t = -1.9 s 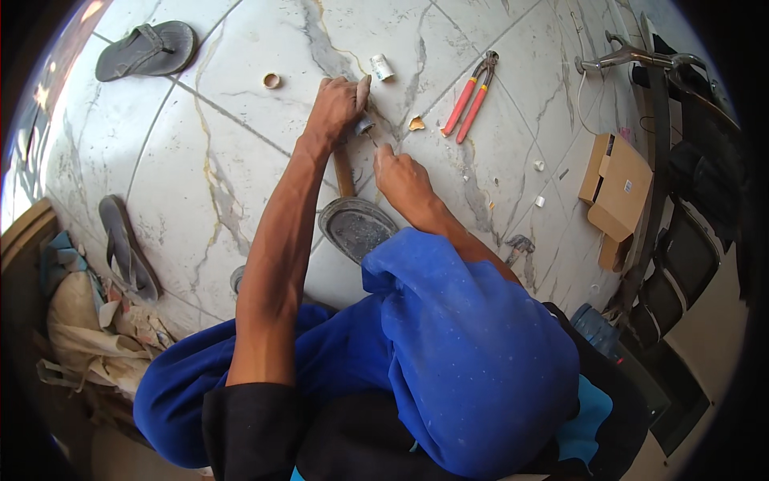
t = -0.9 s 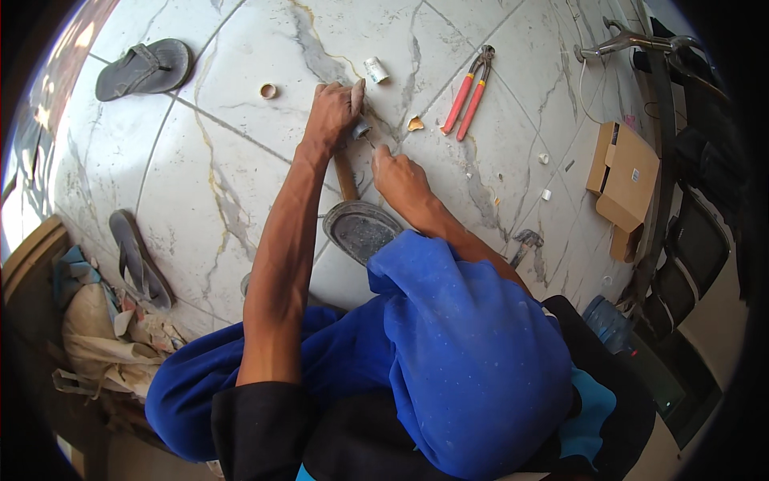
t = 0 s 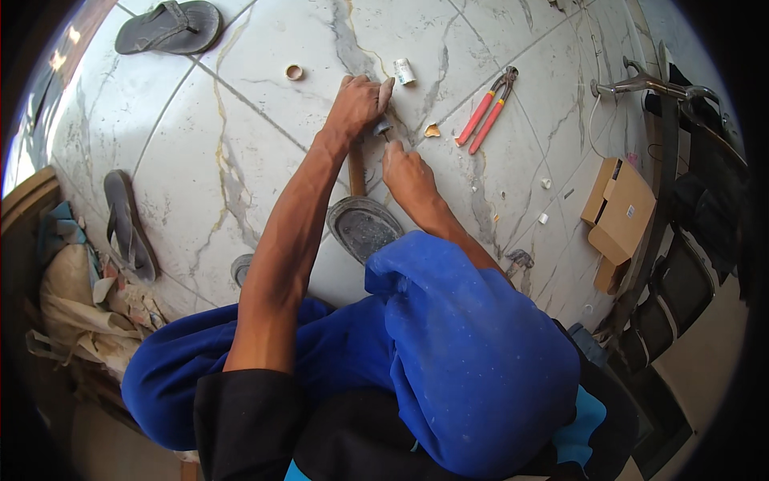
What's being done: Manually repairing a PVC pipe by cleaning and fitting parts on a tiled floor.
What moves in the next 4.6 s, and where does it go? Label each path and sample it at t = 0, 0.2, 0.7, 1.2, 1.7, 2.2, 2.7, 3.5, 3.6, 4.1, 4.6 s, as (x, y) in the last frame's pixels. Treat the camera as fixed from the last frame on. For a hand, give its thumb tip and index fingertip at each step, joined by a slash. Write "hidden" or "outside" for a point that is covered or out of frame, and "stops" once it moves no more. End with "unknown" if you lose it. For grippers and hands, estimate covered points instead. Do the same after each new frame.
gray PVC pipe fitting: (380, 125) (381, 133) (384, 134) (385, 135) (385, 135) (386, 126) (385, 127) (384, 128) (385, 125) (380, 130) (398, 125)
thin metal file: (387, 139) (392, 156) (395, 158) (396, 160) (397, 162) (394, 141) (394, 142) (391, 142) (396, 151) (390, 148) (403, 136)
left hand: (390, 88)/(383, 95) (389, 93)/(381, 100) (390, 94)/(387, 95) (395, 92)/(382, 105) (389, 95)/(385, 97) (394, 92)/(386, 94) (395, 90)/(385, 96) (396, 93)/(381, 101) (394, 94)/(383, 100) (388, 89)/(379, 92) (408, 87)/(395, 93)
right hand: (386, 150)/(396, 152) (393, 169)/(403, 171) (393, 168)/(403, 171) (393, 163)/(403, 166) (397, 177)/(405, 178) (393, 151)/(404, 153) (395, 157)/(405, 158) (391, 155)/(400, 156) (397, 166)/(406, 167) (385, 157)/(397, 160) (402, 145)/(410, 147)

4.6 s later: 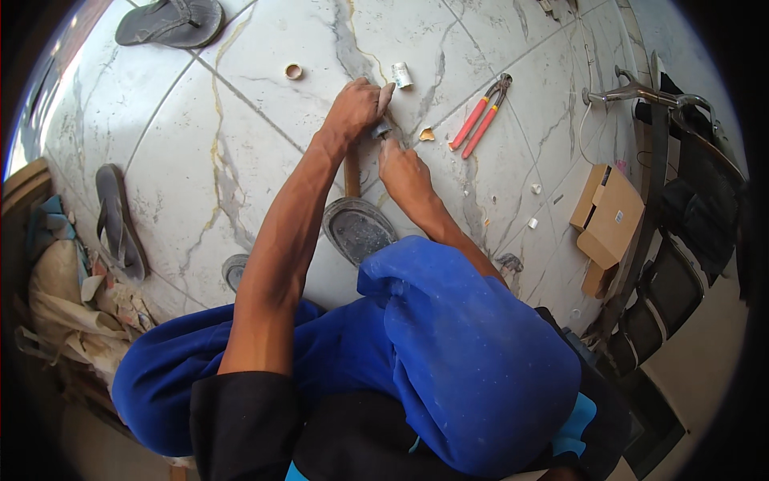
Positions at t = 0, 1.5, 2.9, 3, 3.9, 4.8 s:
gray PVC pipe fitting: (380, 127) (356, 131) (356, 132) (357, 135) (360, 132) (365, 134)
thin metal file: (384, 138) (376, 163) (367, 150) (369, 156) (372, 148) (382, 166)
left hand: (390, 91)/(377, 96) (363, 84)/(353, 109) (370, 89)/(356, 111) (369, 90)/(355, 112) (372, 89)/(359, 109) (373, 96)/(363, 105)
right hand: (384, 148)/(392, 149) (387, 183)/(391, 179) (379, 173)/(382, 168) (379, 174)/(382, 169) (383, 178)/(386, 174) (387, 179)/(392, 182)

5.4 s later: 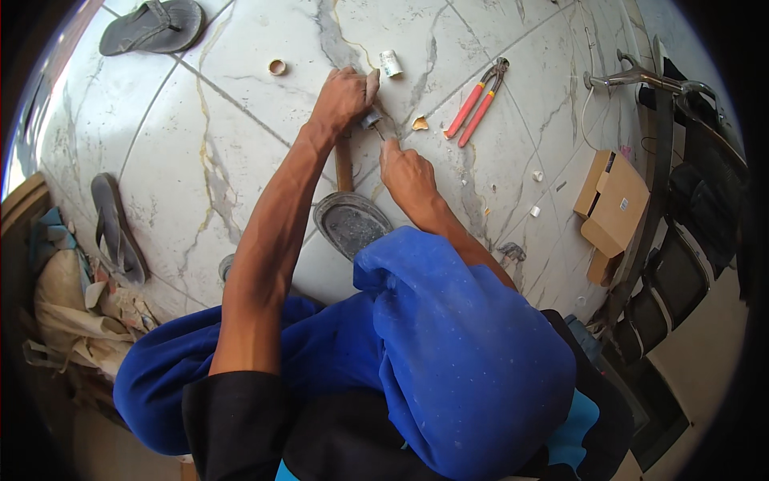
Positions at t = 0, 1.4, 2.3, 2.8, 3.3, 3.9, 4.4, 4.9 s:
gray PVC pipe fitting: (370, 117) (372, 116) (369, 112) (369, 117) (357, 116) (342, 112) (342, 109) (347, 118)
thin metal file: (381, 136) (384, 139) (431, 190) (401, 162) (383, 144) (374, 134) (373, 132) (362, 137)
left hand: (379, 79)/(366, 91) (384, 81)/(370, 95) (381, 68)/(360, 84) (391, 73)/(366, 92) (385, 83)/(364, 99) (369, 63)/(350, 95) (369, 66)/(346, 89) (366, 73)/(353, 91)
right hand: (389, 158)/(397, 159) (393, 155)/(402, 158) (435, 207)/(442, 210) (410, 182)/(416, 176) (395, 158)/(401, 158) (380, 166)/(384, 153) (373, 157)/(378, 154) (367, 158)/(375, 163)

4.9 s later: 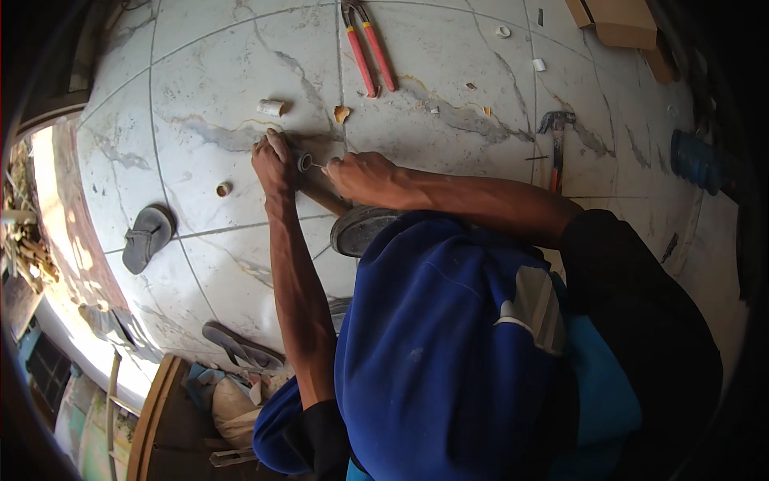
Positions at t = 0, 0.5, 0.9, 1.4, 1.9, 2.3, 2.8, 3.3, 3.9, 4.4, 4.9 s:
gray PVC pipe fitting: (302, 161) (308, 157) (316, 157) (314, 153) (317, 151) (320, 146) stops
thin metal file: (318, 166) (322, 160) (347, 164) (344, 158) (342, 158) (340, 152) (367, 156) (334, 152) (336, 152) (334, 145) (336, 146)
left hand: (274, 126)/(286, 140) (280, 124)/(295, 141) (286, 124)/(297, 141) (285, 123)/(295, 142) (289, 121)/(299, 140) (288, 116)/(299, 136) (281, 116)/(291, 137) (297, 116)/(297, 128) stops
right hand: (337, 176)/(349, 170) (335, 169)/(350, 163) (352, 171)/(365, 165) (349, 168)/(367, 162) (345, 165)/(361, 159) (353, 162)/(371, 158) (375, 166)/(390, 162) (344, 159)/(360, 154) (342, 160)/(365, 163) (336, 152)/(362, 155) (343, 157)/(366, 159)

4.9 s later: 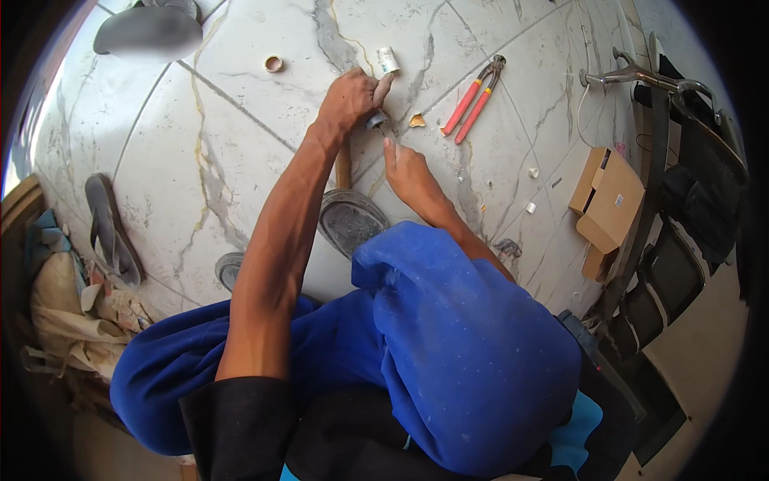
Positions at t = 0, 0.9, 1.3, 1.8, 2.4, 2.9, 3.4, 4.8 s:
gray PVC pipe fitting: (375, 118) (373, 120) (373, 114) (376, 117) (380, 114) (378, 113) (376, 117) (356, 112)
thin metal file: (384, 135) (384, 145) (381, 132) (382, 135) (388, 134) (386, 128) (382, 131) (392, 150)
left hand: (390, 80)/(370, 94) (394, 82)/(374, 97) (393, 79)/(374, 91) (390, 77)/(371, 90) (392, 78)/(373, 94) (389, 77)/(372, 92) (389, 78)/(373, 90) (375, 63)/(360, 92)
right hand: (385, 148)/(391, 165) (383, 149)/(390, 169) (381, 146)/(389, 160) (387, 143)/(393, 164) (386, 142)/(393, 163) (385, 140)/(391, 162) (381, 142)/(390, 159) (401, 170)/(406, 171)

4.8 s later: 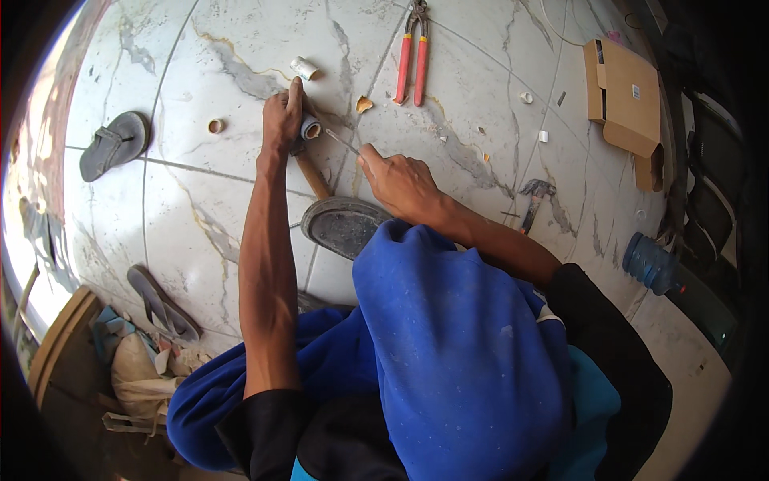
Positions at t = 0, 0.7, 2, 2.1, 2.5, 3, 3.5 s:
gray PVC pipe fitting: (309, 126) (316, 128) (318, 128) (322, 130) (319, 128) (326, 126) (326, 130)
thin metal file: (347, 146) (333, 139) (329, 134) (343, 146) (335, 139) (344, 141) (347, 145)
left hand: (298, 76)/(306, 106) (306, 89)/(307, 88) (309, 83)/(311, 107) stops
right hand: (364, 160)/(373, 158) (346, 153)/(356, 150) (349, 150)/(352, 142) (356, 154)/(359, 147) (350, 147)/(354, 140) (356, 150)/(362, 148) (357, 153)/(363, 148)

